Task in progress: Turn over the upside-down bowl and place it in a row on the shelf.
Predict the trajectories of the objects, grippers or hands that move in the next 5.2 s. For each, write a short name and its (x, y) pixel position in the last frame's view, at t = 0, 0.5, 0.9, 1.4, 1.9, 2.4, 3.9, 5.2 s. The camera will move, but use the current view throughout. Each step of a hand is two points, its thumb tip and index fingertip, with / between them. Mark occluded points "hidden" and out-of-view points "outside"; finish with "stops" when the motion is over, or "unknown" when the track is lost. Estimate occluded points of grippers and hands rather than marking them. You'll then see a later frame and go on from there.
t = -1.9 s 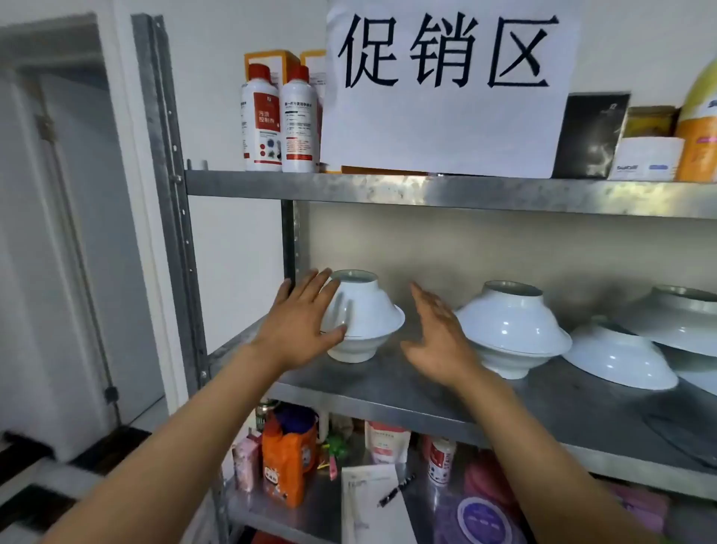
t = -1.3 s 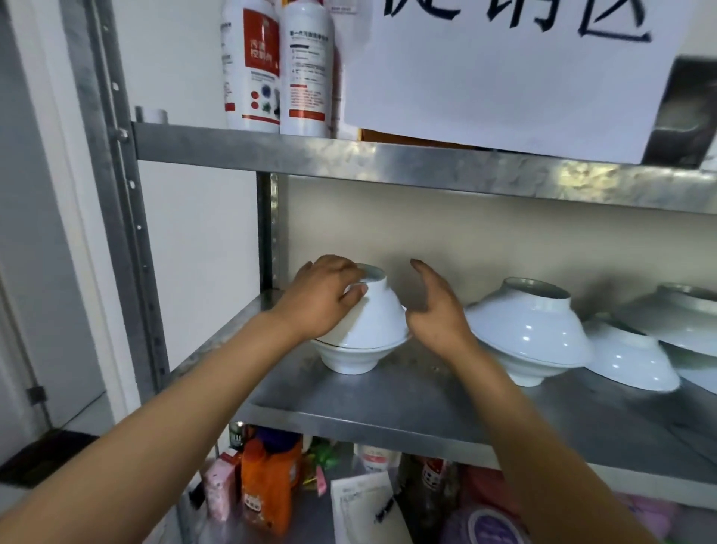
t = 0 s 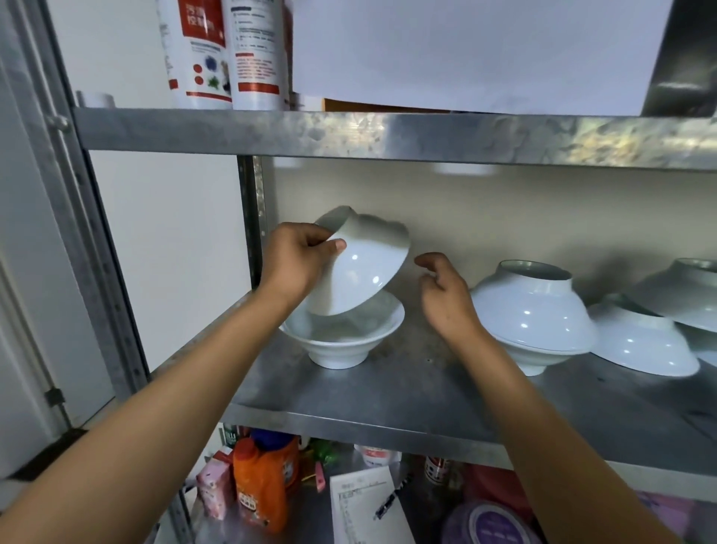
white ceramic bowl: (356, 260) (352, 240) (356, 224) (355, 238) (356, 258) (344, 278) (325, 279) (310, 280)
white ceramic bowl: (342, 334) (342, 334) (342, 334) (342, 334) (340, 323) (325, 332) (313, 344) (250, 335)
left hand: (343, 240)/(343, 242) (329, 236)/(326, 246) (326, 237)/(332, 247) (309, 273)/(310, 265) (286, 296)/(299, 287) (271, 304)/(284, 290) (259, 301)/(286, 292) (465, 291)/(474, 247)
right hand: (427, 276)/(415, 259) (375, 249)/(372, 234) (380, 231)/(372, 225) (383, 235)/(379, 243) (380, 256)/(377, 261) (375, 278)/(364, 276) (353, 303)/(363, 307) (537, 286)/(514, 251)

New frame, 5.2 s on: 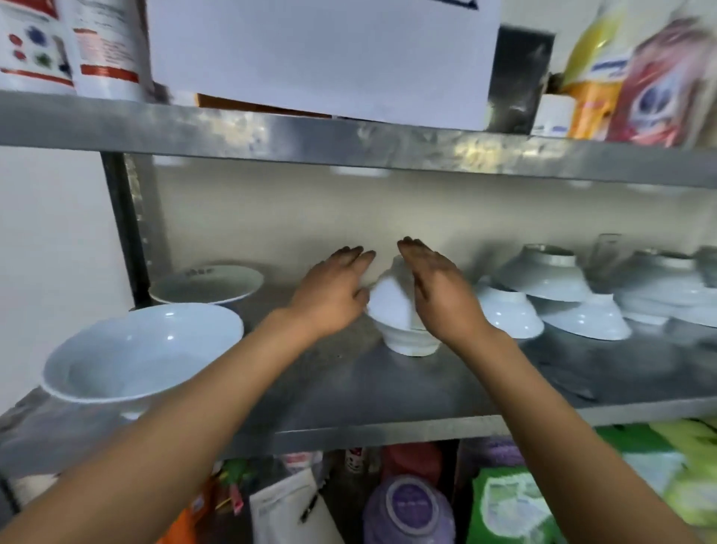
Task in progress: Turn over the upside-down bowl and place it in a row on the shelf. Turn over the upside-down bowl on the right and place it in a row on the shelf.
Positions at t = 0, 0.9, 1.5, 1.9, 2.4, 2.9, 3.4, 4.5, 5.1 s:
white ceramic bowl: (395, 297) (448, 296) (440, 294) (437, 296) (423, 255) (367, 249) (295, 272) (283, 308) (283, 308)
left hand: (366, 286)/(371, 244) (445, 277)/(439, 266) (442, 275)/(433, 264) (440, 275)/(434, 266) (420, 244)/(416, 232) (355, 236)/(358, 232) (250, 238)/(264, 234) (326, 277)/(334, 249) (514, 295)/(519, 268)
right hand: (425, 277)/(405, 246) (483, 285)/(475, 255) (495, 298)/(489, 275) (493, 296)/(491, 284) (495, 280)/(489, 270) (413, 259)/(403, 248) (339, 287)/(332, 285) (363, 320)/(342, 305) (548, 314)/(539, 290)

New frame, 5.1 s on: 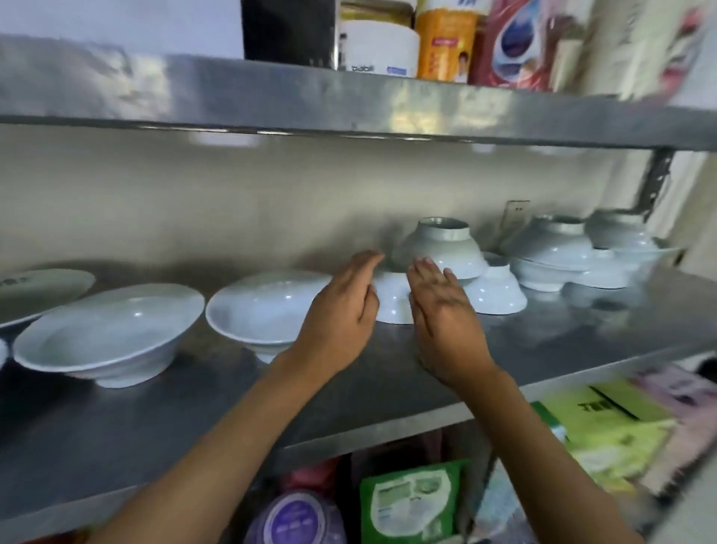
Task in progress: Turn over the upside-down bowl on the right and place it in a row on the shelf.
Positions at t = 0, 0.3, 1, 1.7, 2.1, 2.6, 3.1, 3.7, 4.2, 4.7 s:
white ceramic bowl: (440, 247) (440, 247) (440, 247) (454, 250) (453, 253) (462, 244) (474, 237) (494, 264) (492, 311) (486, 318)
left hand: (371, 284)/(379, 250) (449, 276)/(447, 247) (489, 264)/(482, 221) (483, 273)/(464, 218) (481, 275)/(466, 223) (494, 273)/(480, 229) (501, 282)/(494, 231) (481, 288)/(480, 289) (493, 290)/(494, 288) (497, 280)/(507, 279)
right hand: (418, 302)/(412, 273) (499, 296)/(495, 274) (505, 257)/(503, 238) (514, 259)/(502, 241) (515, 261)/(509, 241) (532, 253)/(525, 246) (519, 257)/(505, 246) (555, 262)/(546, 249) (551, 336)/(528, 326) (569, 332)/(532, 311)

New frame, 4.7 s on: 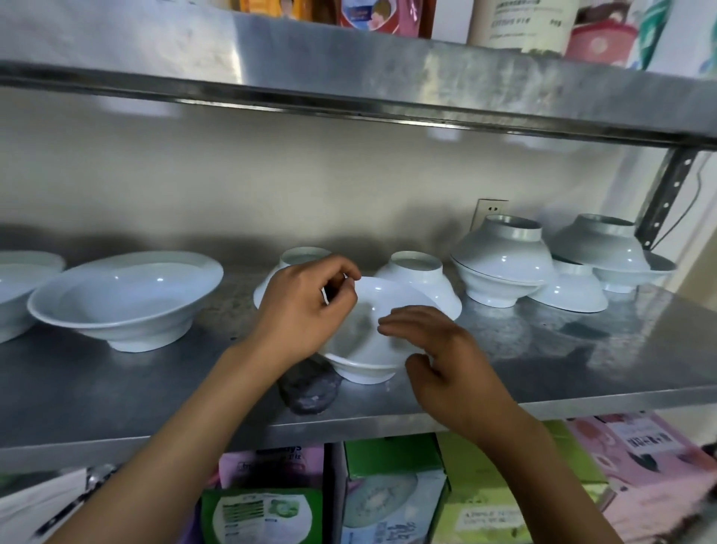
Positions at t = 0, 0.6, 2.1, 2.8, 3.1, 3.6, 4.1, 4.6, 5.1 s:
white ceramic bowl: (289, 267) (289, 267) (305, 243) (308, 218) (310, 206) (304, 237) (293, 271) (273, 260) (273, 260)
left hand: (347, 282)/(356, 282) (297, 246)/(303, 249) (299, 251)/(299, 244) (298, 239)/(294, 233) (300, 239)/(294, 239) (271, 222)/(277, 220) (267, 233)/(265, 224) (282, 237)/(283, 225) (308, 227)/(311, 211)
right hand: (420, 358)/(381, 326) (359, 239)/(339, 231) (361, 227)/(354, 227) (345, 216)/(340, 212) (343, 201)/(336, 188) (321, 232)/(305, 226) (311, 274)/(299, 271) (329, 263)/(303, 264) (422, 263)/(392, 252)

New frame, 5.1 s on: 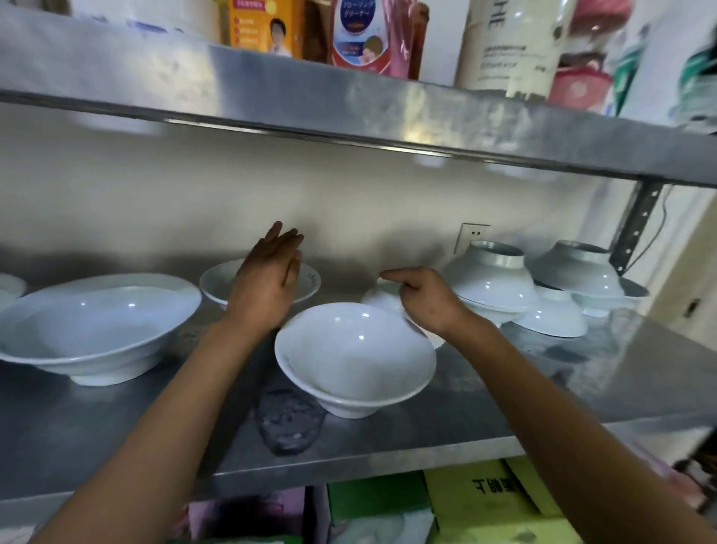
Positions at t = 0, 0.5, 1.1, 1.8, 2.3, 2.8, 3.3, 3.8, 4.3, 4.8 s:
white ceramic bowl: (355, 358) (345, 361) (335, 362) stops
white ceramic bowl: (392, 301) (392, 301) (392, 301) (425, 319) (416, 323) (410, 288) (430, 247) (400, 261) (396, 285) (395, 296)
left hand: (294, 254)/(297, 236) (325, 284)/(321, 293) (367, 272)/(362, 279) (412, 307)/(410, 305) (398, 315)/(399, 303) (394, 278)/(386, 274) (416, 246)/(401, 253) (346, 231)/(347, 237) (358, 244)/(357, 217) (382, 276)/(382, 246)
right hand: (410, 290)/(379, 278) (393, 305)/(377, 291) (411, 297)/(401, 280) (472, 307)/(453, 291) (462, 324)/(449, 315) (453, 315)/(443, 306) (449, 271)/(444, 259) (433, 279)/(419, 265) (424, 302)/(418, 307) (417, 317)/(399, 310)

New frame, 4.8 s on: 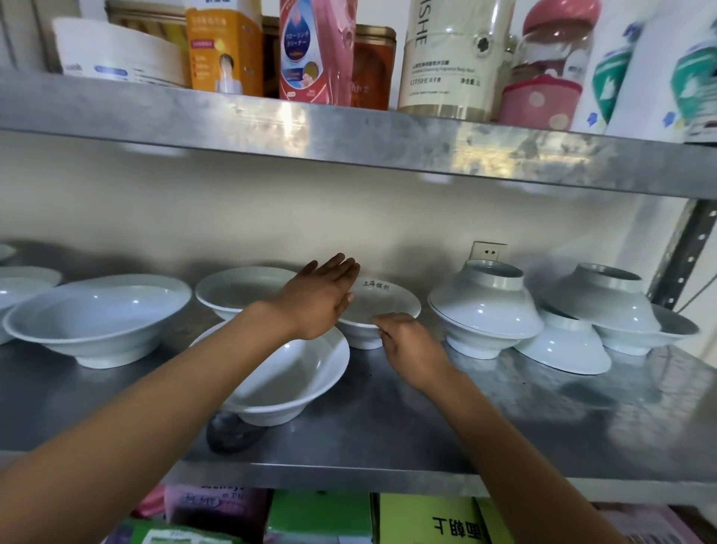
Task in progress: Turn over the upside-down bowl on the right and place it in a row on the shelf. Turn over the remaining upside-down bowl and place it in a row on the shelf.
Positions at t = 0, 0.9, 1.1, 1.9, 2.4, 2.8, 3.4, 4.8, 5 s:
white ceramic bowl: (374, 311) (360, 305) stops
white ceramic bowl: (487, 299) (487, 299) (495, 302) (498, 294) (515, 320) (542, 357) (471, 383) (435, 378) (435, 378)
left hand: (350, 290)/(357, 260) (494, 291)/(495, 260) (501, 289)/(497, 272) (518, 278)/(515, 267) (512, 326)/(510, 317) (531, 395)/(524, 391) (408, 370)/(428, 327) (561, 420)/(593, 361) (623, 413)/(659, 356)
right hand: (387, 334)/(373, 326) (565, 326)/(566, 300) (574, 331)/(578, 302) (573, 332)/(570, 307) (605, 354)/(581, 354) (621, 388)/(601, 361) (513, 424)/(498, 397) (664, 436)/(654, 381) outside/(716, 389)

